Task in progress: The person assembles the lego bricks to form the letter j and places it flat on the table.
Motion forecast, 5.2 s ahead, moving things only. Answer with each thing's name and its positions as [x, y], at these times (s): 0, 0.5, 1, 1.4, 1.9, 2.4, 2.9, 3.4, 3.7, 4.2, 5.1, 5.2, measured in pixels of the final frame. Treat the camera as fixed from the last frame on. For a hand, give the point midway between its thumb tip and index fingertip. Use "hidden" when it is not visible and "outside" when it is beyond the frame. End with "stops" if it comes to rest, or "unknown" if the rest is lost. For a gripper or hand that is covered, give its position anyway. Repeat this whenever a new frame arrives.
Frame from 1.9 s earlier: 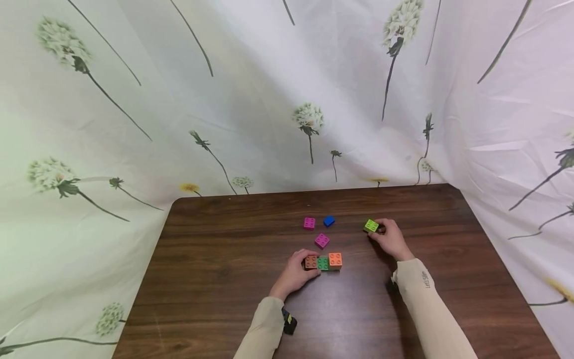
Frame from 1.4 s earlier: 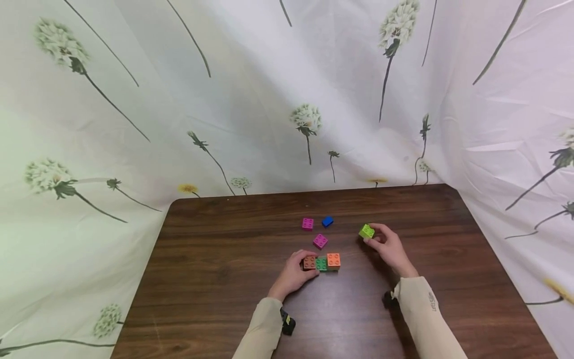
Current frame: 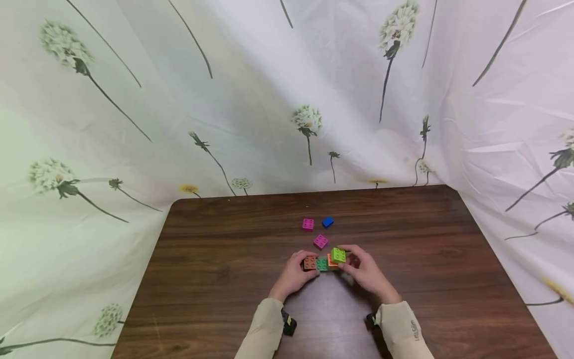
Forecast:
right hand: [326, 256] [323, 257] [322, 255] [322, 253] [323, 253] [322, 253] [322, 254] [322, 254] [322, 253] [322, 253] [324, 240] [320, 240]

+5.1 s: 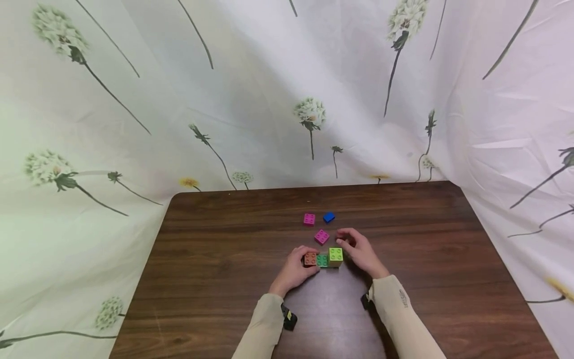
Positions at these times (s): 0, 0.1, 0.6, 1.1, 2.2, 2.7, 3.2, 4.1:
magenta lego brick: [322, 236] [322, 236] [322, 236] [322, 238] [326, 235] [327, 235] [328, 234] [338, 230]
right hand: [325, 236] [321, 236] [312, 236] [309, 237] [315, 237] [315, 237] [316, 236] [325, 231]

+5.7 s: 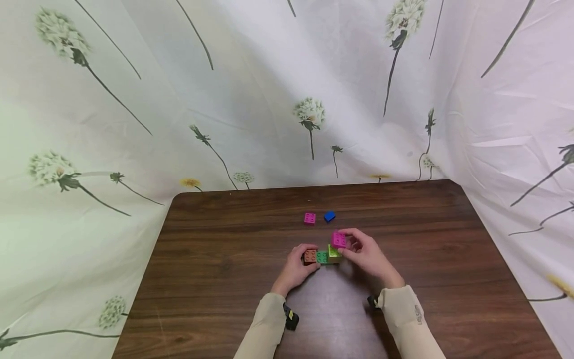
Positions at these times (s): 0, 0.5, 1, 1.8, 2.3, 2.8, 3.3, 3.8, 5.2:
right hand: [327, 242] [325, 246] [323, 245] [322, 245] [322, 245] [322, 246] [322, 245] [321, 245] [310, 226]

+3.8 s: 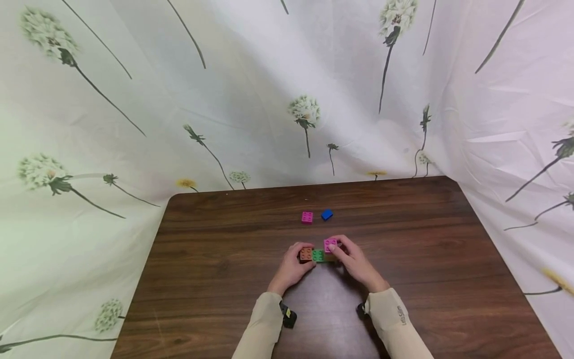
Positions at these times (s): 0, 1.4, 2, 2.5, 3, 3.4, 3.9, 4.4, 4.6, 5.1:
magenta lego brick: [308, 216] [308, 216] [308, 216] [307, 220] [311, 224] [315, 224] [317, 226] [319, 226] [321, 225] [331, 226]
right hand: [317, 243] [307, 225] [299, 218] [296, 221] [298, 224] [303, 227] [305, 228] [306, 228] [309, 227] [318, 227]

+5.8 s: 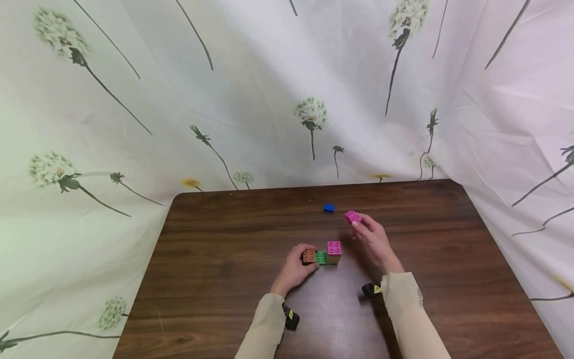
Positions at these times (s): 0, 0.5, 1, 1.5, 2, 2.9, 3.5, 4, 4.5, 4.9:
magenta lego brick: [352, 217] [345, 234] [339, 241] [338, 243] stops
right hand: [340, 219] [332, 235] [325, 243] [323, 244] stops

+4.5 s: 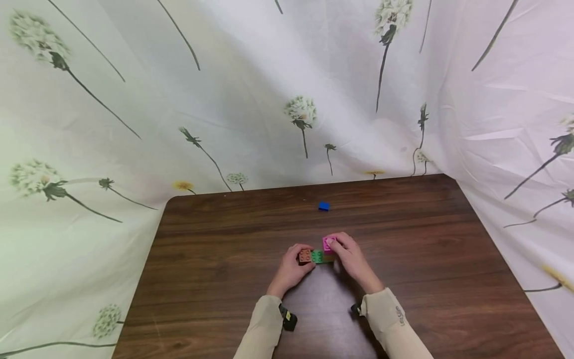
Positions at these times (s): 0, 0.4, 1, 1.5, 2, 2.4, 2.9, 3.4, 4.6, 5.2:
right hand: [314, 240] [315, 239] [315, 239] [315, 239] [316, 239] [319, 241] [318, 255] stops

